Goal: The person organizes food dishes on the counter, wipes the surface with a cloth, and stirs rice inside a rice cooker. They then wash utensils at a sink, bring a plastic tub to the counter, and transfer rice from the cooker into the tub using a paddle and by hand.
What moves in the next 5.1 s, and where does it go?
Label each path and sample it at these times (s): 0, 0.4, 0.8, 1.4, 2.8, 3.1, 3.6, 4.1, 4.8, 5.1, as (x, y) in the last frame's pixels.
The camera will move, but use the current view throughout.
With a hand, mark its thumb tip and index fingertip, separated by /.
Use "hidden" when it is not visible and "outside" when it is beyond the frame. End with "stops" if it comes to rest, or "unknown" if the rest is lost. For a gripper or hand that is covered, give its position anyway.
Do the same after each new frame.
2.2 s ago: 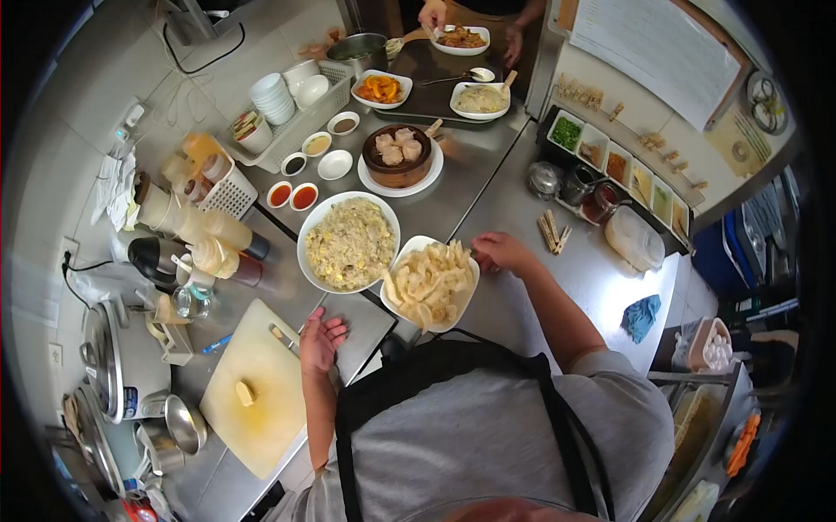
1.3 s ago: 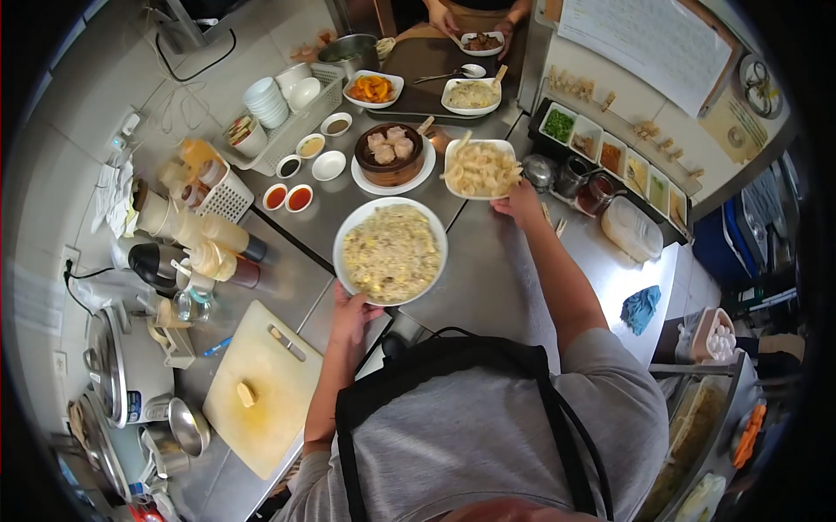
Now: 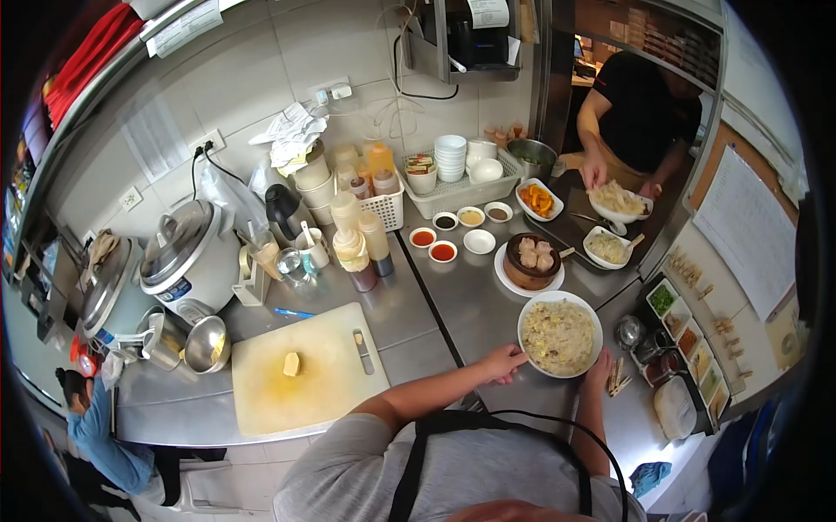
large round plate of fried rice: (560, 334) (558, 332) (564, 326) (587, 200) stops
left hand: (529, 357)/(522, 358) (520, 360)/(517, 360) (455, 325)/(454, 314) (461, 328)/(453, 307) (483, 378)/(487, 355) (480, 374)/(481, 365) (477, 378)/(478, 370) (476, 379)/(478, 369) (446, 294)/(445, 300) (373, 349)/(371, 337)
right hand: (602, 351)/(601, 347) (558, 373)/(542, 372) (575, 358)/(565, 356) (561, 341)/(547, 346) (480, 366)/(485, 368) (477, 369)/(485, 370) (478, 370)/(485, 371) (477, 371)/(486, 372) (486, 358)/(483, 361) (483, 356)/(485, 363)

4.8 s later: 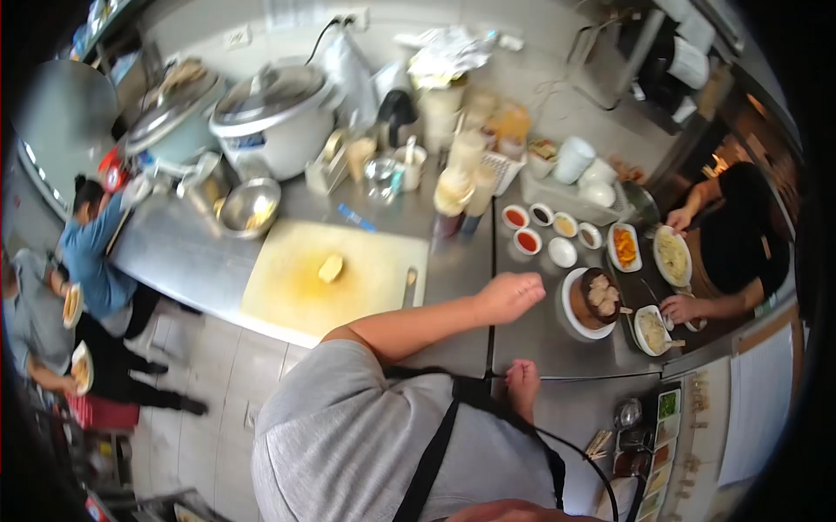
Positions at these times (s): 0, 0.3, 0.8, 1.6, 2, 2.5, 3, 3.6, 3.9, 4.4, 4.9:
white square dish of spring rolls: (82, 368) (82, 368) (82, 368) (82, 368) (182, 243) (221, 266) (526, 366) (557, 389) stops
white square dish of spring rolls: (73, 305) (73, 305) (73, 305) (153, 234) (161, 239) (159, 239) (346, 252) (508, 313) (510, 303) (503, 298) (503, 298)
wooden clothespin: (594, 444) (594, 444) (594, 444) (594, 444) (594, 444) (594, 444) (594, 444) (594, 444) (594, 443) (594, 443) (610, 381)
left hand: (539, 292)/(533, 295) (430, 300)/(434, 287) (333, 292)/(332, 281) (154, 265)/(158, 269) (163, 263)/(169, 261) (158, 262)/(164, 263) (305, 268)/(313, 262) (468, 303)/(474, 301) (477, 295)/(482, 296) (470, 294)/(463, 303) (488, 350)/(481, 356)
right hand: (518, 364)/(514, 365) (516, 360)/(513, 366) (519, 359)/(517, 363) (242, 274)/(246, 270) (216, 262)/(234, 255) (266, 282)/(267, 273) (528, 395)/(529, 384) (588, 427)/(592, 424) (608, 435)/(607, 434) (605, 435)/(608, 435) (620, 379)/(625, 375)

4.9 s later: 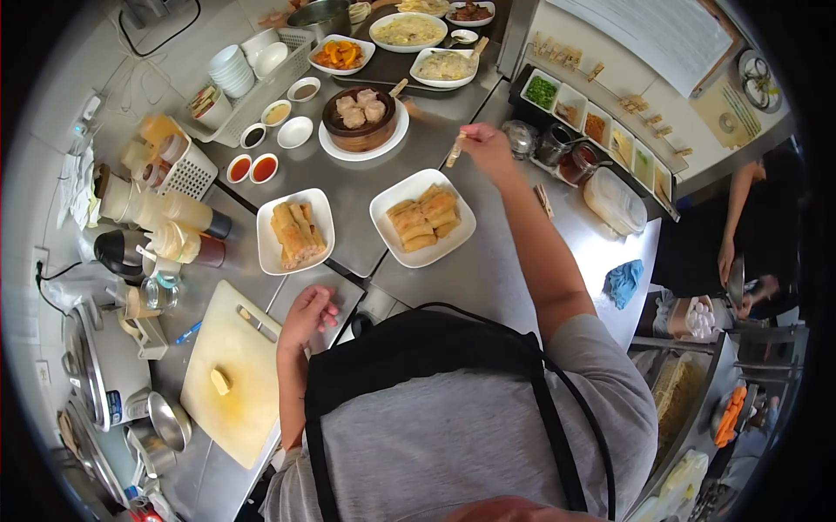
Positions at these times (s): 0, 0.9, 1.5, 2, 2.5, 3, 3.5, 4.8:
white square dish of spring rolls: (423, 218) (423, 218) (423, 218) (429, 211) (454, 181) stops
white square dish of spring rolls: (295, 231) (295, 231) (295, 231) (295, 231) (297, 231) (320, 237) (327, 237) (329, 238)
wooden clothespin: (455, 150) (435, 165) (435, 165) (440, 162) (468, 136) stops
blue cleaning cloth: (623, 283) (623, 283) (623, 283) (623, 283) (623, 283) (632, 281) (635, 270) (631, 276)
left hand: (323, 289)/(332, 295) (327, 289)/(336, 294) (322, 289)/(332, 293) (274, 280)/(280, 280) (266, 255)/(277, 255) (282, 258)/(293, 256) (293, 262)/(303, 263) (283, 269)/(290, 273)
right hand: (458, 139)/(460, 129) (451, 187)/(454, 186) (468, 223)/(466, 210) (469, 227)/(461, 211) (490, 196)/(485, 188) (604, 253)/(619, 242) (613, 277)/(616, 270) (598, 273)/(616, 265)

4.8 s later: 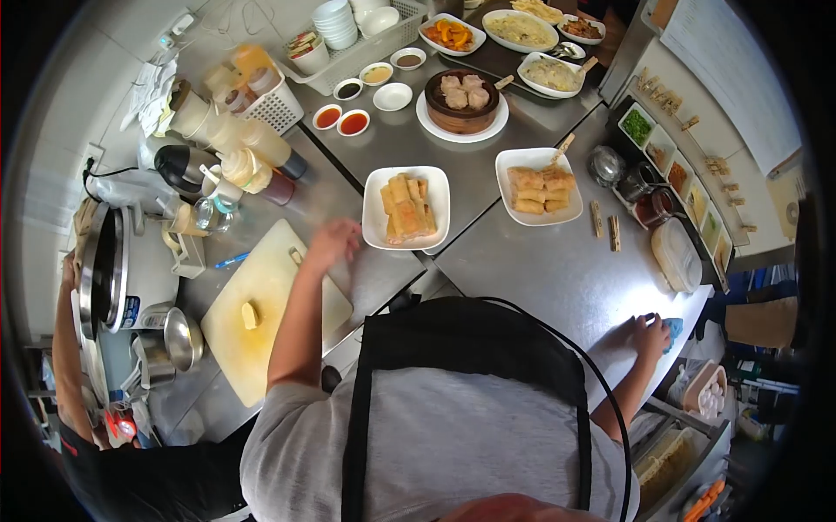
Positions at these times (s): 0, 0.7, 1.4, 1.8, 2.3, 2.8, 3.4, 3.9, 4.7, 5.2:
white square dish of spring rolls: (406, 207) (407, 206) (421, 265) (412, 256) (405, 231) (416, 215) (424, 217) stops
blue cleaning cloth: (670, 333) (582, 284) (417, 212) (477, 237) (473, 239) (466, 267) (468, 250) (514, 293) (578, 325) (575, 308)
left hand: (353, 225)/(358, 231) (370, 222)/(370, 215) (374, 251)/(386, 241) (367, 248)/(377, 237) (362, 232)/(369, 221) (390, 246)/(391, 241) (385, 220)/(389, 213) (397, 233)/(393, 217) stops
right hand: (643, 320)/(661, 317) (535, 278)/(540, 264) (394, 213)/(382, 201) (451, 228)/(443, 217) (449, 209)/(449, 202) (453, 229)/(464, 220) (467, 214)/(477, 203) (510, 278)/(505, 243) (560, 299)/(561, 295) (597, 216)/(617, 208)

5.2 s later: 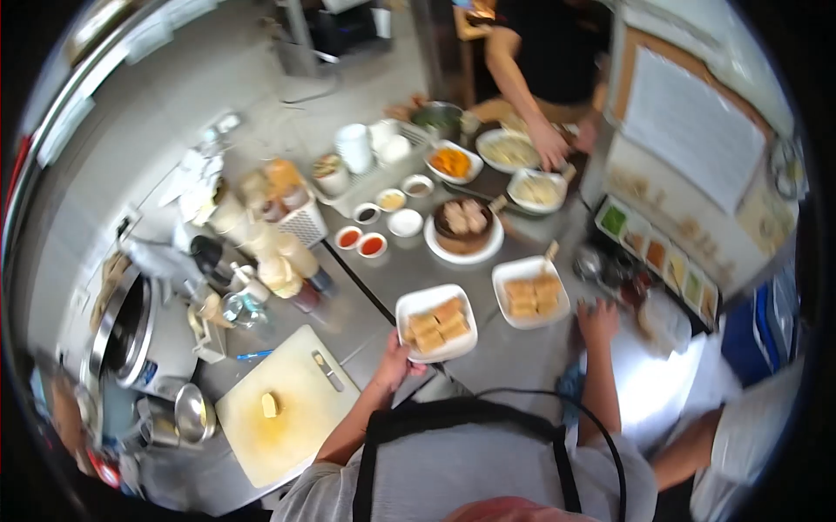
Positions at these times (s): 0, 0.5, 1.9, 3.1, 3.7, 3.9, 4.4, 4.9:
wooden clothespin: (587, 309) (590, 307) (593, 311) (536, 269) (450, 281) (446, 281) (448, 282) (461, 283)
left hand: (410, 341)/(407, 328) (410, 343)/(406, 327) (415, 334)/(413, 324) (413, 333)/(410, 320) (414, 335)/(411, 321) (414, 335)/(411, 322) (414, 333)/(412, 321) (408, 312)/(412, 305)
right hand: (583, 308)/(601, 297) (594, 313)/(599, 304) (593, 317)/(606, 298) (541, 263)/(538, 250) (452, 267)/(449, 266) (447, 268)/(444, 268) (449, 263)/(448, 262) (659, 283)/(659, 285)

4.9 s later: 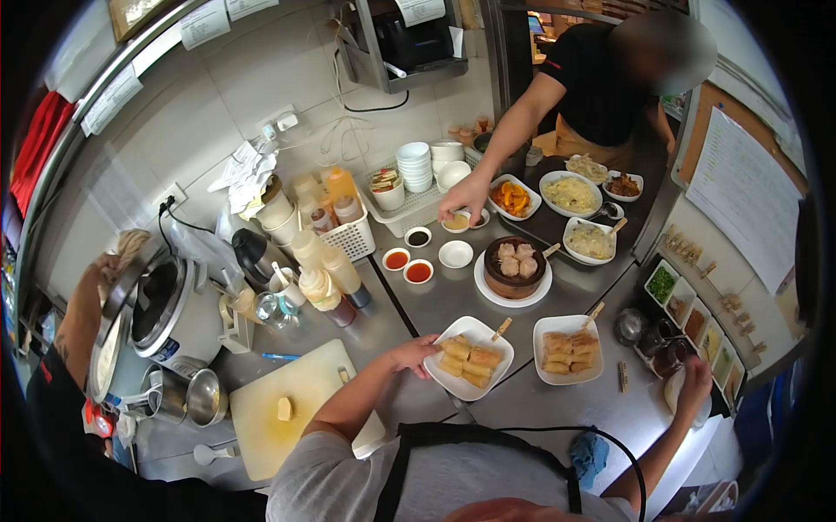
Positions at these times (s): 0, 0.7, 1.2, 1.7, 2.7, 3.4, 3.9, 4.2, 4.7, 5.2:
printed paper order ticket: (421, 10) (426, 3) (429, 13) (425, 13) (380, 50) (234, 139) stops
printed paper order ticket: hidden hidden hidden hidden hidden hidden hidden (250, 10) (252, 5) (287, 68)
left hand: (443, 350)/(448, 342) (410, 12)/(399, 16) (412, 10)/(411, 10) (411, 13)/(411, 13) (367, 51)/(367, 51) (231, 153)/(230, 153) (251, 107)/(243, 105) outside outside (281, 84)/(267, 79)
right hand: (692, 362)/(692, 364) (637, 410)/(636, 421) (638, 410)/(636, 421) (637, 410)/(636, 421) (637, 410)/(636, 422) (640, 412)/(643, 420) (637, 413)/(637, 421) (637, 413)/(635, 425) (638, 413)/(634, 424) (631, 412)/(638, 420)

